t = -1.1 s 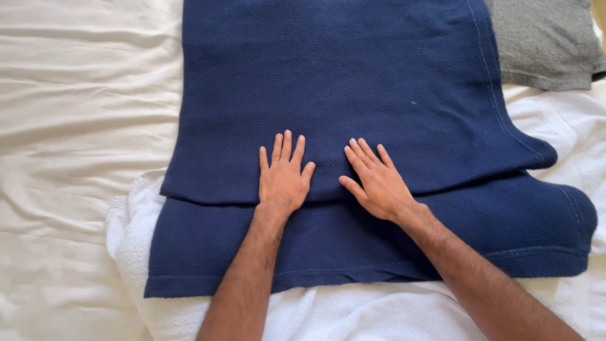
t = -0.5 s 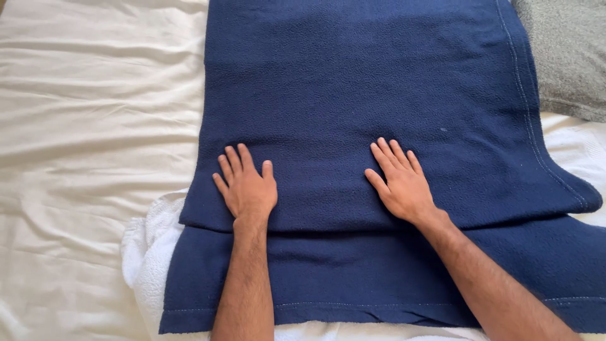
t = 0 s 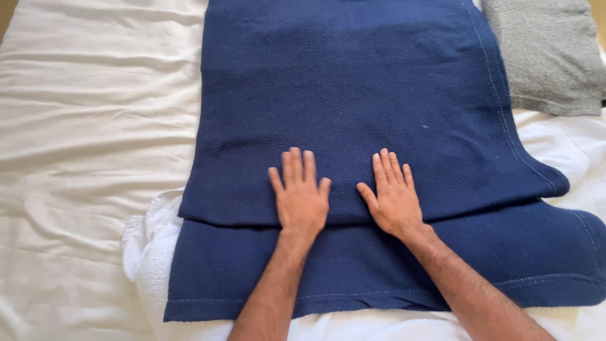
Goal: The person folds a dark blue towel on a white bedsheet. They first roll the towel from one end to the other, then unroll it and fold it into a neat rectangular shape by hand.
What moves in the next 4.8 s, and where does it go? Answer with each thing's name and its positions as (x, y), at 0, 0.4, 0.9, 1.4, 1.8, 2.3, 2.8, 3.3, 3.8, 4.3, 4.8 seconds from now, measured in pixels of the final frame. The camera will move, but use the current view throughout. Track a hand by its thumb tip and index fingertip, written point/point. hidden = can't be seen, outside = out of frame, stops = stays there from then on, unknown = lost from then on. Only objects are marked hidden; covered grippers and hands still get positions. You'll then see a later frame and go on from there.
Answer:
left hand: (328, 179)/(306, 151) (349, 203)/(336, 169) (322, 190)/(298, 164) (322, 191)/(297, 165) (352, 182)/(334, 154) (412, 169)/(401, 140) (408, 184)/(394, 153) (364, 181)/(347, 149) (305, 165)/(280, 145) (273, 153)/(258, 127) (249, 139)/(224, 119)
right hand: (361, 185)/(378, 155) (355, 212)/(366, 175) (373, 214)/(409, 182) (440, 214)/(485, 194) (477, 186)/(516, 201) (443, 161)/(455, 130) (496, 165)/(532, 154) (487, 191)/(489, 169) (503, 180)/(513, 168) (466, 138)/(477, 111) (459, 128)/(482, 103)

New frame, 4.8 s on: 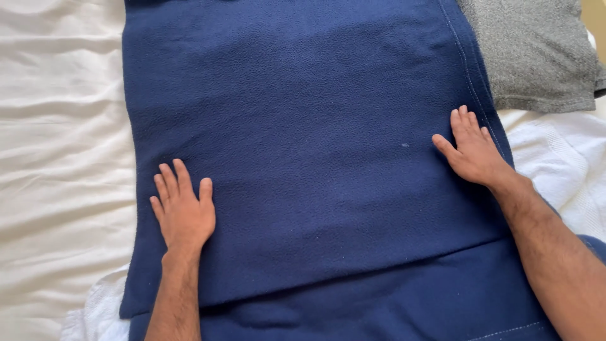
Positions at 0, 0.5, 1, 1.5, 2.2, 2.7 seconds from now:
left hand: (206, 181)/(174, 161) (182, 184)/(142, 178) (297, 213)/(277, 183) (238, 205)/(203, 187) (329, 228)/(323, 193) (317, 207)/(304, 173)
right hand: (435, 139)/(456, 109) (446, 147)/(475, 122) (415, 189)/(431, 155) (432, 181)/(471, 160) (360, 236)/(356, 197) (341, 226)/(336, 187)

